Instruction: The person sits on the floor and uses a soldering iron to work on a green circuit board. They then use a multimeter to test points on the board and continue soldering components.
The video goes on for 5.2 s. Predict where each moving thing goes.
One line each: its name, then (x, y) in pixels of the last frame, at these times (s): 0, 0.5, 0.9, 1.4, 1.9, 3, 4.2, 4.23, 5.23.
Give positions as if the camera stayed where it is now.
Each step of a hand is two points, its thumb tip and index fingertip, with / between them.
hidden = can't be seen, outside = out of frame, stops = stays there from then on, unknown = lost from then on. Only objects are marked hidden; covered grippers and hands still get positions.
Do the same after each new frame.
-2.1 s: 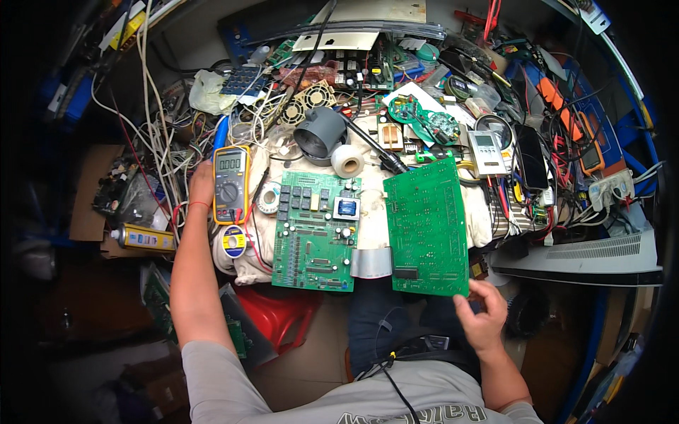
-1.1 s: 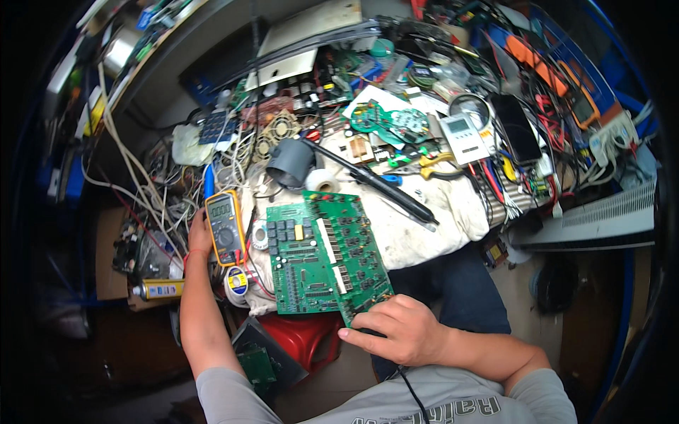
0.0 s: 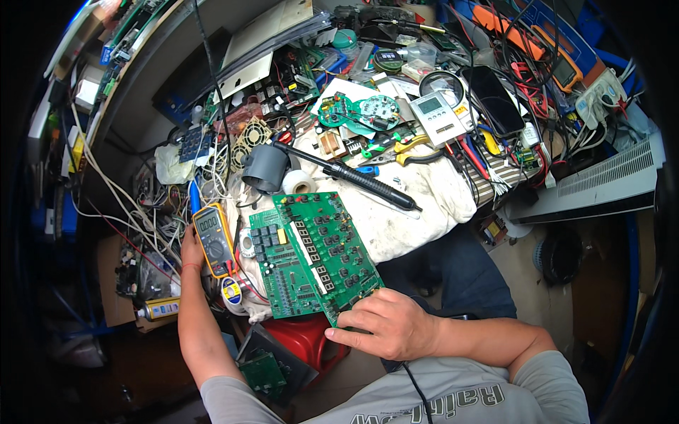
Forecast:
left hand: (198, 232)/(194, 224) (197, 232)/(195, 223) (197, 232)/(194, 225) (196, 233)/(195, 226) (197, 232)/(195, 226) (184, 245)/(180, 236) (272, 298)/(264, 271) (271, 298)/(264, 272) (278, 298)/(266, 271)
right hand: (358, 339)/(333, 329) (357, 340)/(332, 330) (357, 339)/(331, 330) (356, 341)/(332, 330) (356, 342)/(331, 330) (351, 340)/(324, 332) (389, 203)/(377, 186) (389, 201)/(377, 184) (391, 197)/(376, 178)

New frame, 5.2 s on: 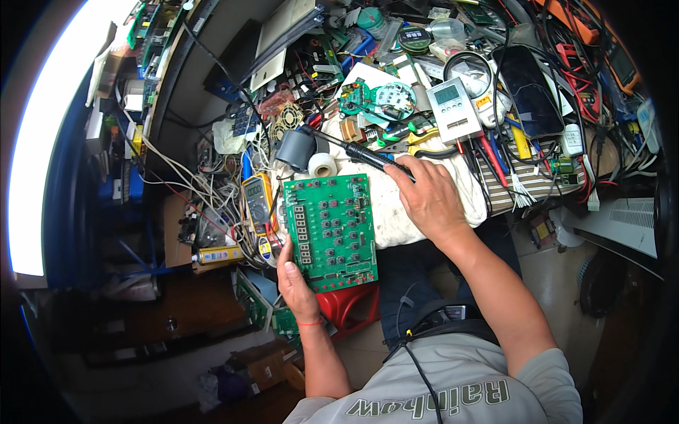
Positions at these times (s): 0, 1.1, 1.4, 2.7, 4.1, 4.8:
green circuit board with digit displays and buttons: (330, 232) (398, 198) (400, 203) (381, 232) stops
left hand: (287, 262)/(286, 238) (401, 277)/(408, 236) (432, 265)/(433, 225) (319, 184)/(311, 190) stops
right hand: (407, 186)/(392, 167) (411, 186)/(397, 165) (427, 170)/(418, 155) (409, 185)/(408, 169) stops

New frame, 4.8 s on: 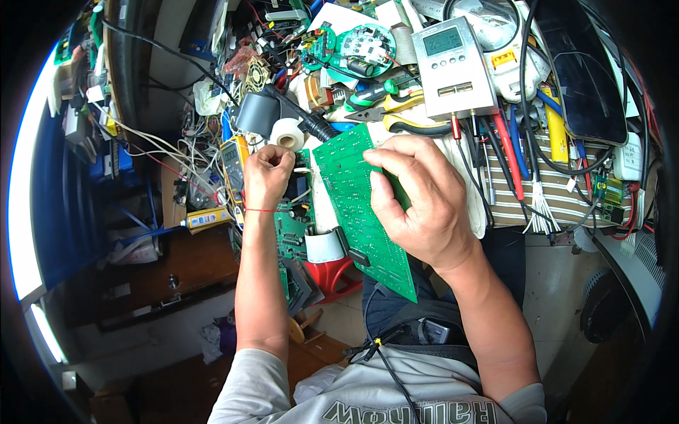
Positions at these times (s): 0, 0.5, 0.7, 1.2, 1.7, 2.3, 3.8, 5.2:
left hand: (290, 153)/(287, 157) (290, 151)/(285, 159) (290, 151)/(287, 156) (288, 151)/(283, 158) (288, 152)/(284, 156) (263, 173)/(263, 177) (370, 277)/(371, 274) (264, 183)/(264, 178)

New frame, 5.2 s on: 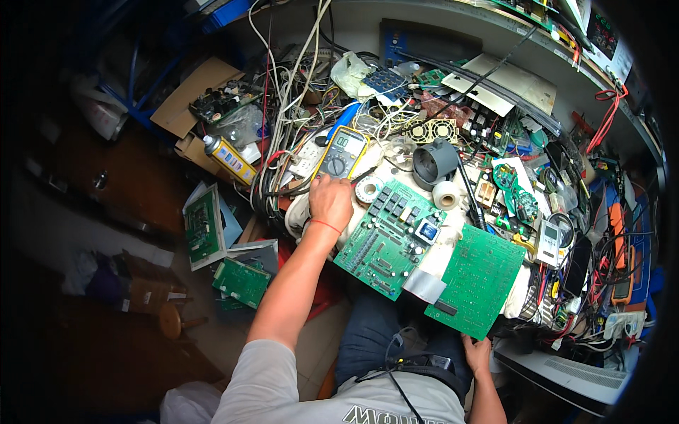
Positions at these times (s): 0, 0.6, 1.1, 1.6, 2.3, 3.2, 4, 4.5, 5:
red multimeter probe: hidden (301, 234) (459, 337) (467, 358) (358, 246) (420, 220) (426, 219) stops
black multimeter probe: (359, 178) (309, 244) (466, 342) (471, 358) (583, 298) (470, 219) (458, 220) stops
left hand: (343, 191)/(344, 186) (290, 275)/(279, 241) (422, 385)/(439, 367) (460, 357)/(481, 345) (344, 261)/(356, 225) (429, 219)/(426, 212) (432, 220)/(430, 212) stops
right hand: (465, 333)/(467, 333) (458, 359)/(459, 355) (448, 366)/(457, 344) (460, 376)/(462, 366) (597, 329)/(586, 297) (464, 218)/(462, 213) (453, 224)/(452, 214) stops

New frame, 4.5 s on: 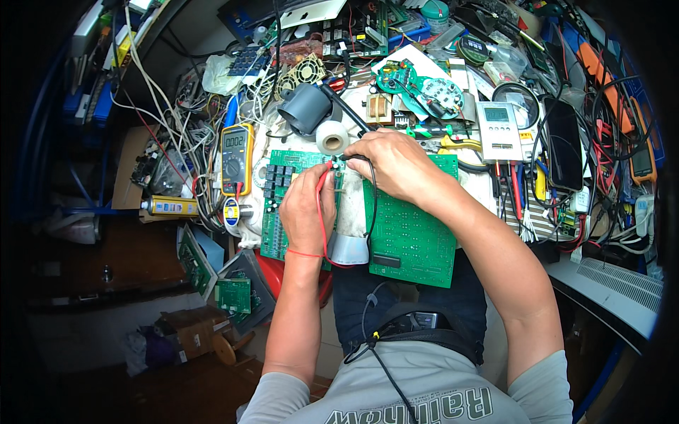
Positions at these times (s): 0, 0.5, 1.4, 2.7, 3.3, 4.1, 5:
red multimeter probe: (323, 178) (323, 177) (327, 178) (322, 177) (305, 294) (364, 312) (323, 246)
black multimeter probe: (360, 158) (359, 158) (362, 160) (359, 161) (441, 307) (481, 290) (433, 248)
left hand: (330, 176)/(326, 167) (330, 176)/(325, 167) (332, 174)/(329, 166) (330, 173)/(325, 166) (304, 293)/(309, 285) (375, 324)/(372, 311) (321, 250)/(319, 232)
right hand: (351, 166)/(350, 153) (353, 166)/(352, 155) (358, 169)/(354, 157) (356, 168)/(352, 155) (438, 327)/(437, 293) (472, 281)/(469, 269) (460, 262)/(446, 227)

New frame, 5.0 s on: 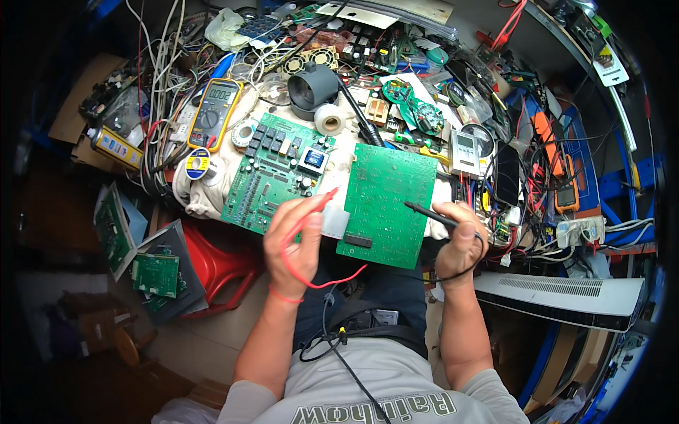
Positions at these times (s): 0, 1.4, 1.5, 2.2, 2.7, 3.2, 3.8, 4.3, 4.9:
red multimeter probe: (315, 211) (353, 208) (353, 208) (356, 210) (358, 211) (358, 212) (358, 212) (356, 209) (350, 197)
black multimeter probe: (433, 215) (386, 196) stops
left hand: (312, 214)/(313, 197) (356, 216)/(356, 196) (357, 217)/(357, 197) unknown
right hand: (461, 221)/(439, 203) (383, 205)/(383, 189) (383, 205)/(383, 189) (382, 206)/(382, 188) (382, 205)/(380, 189) (382, 208)/(379, 191) (381, 209)/(378, 192) (380, 210)/(377, 192) (384, 213)/(382, 195)

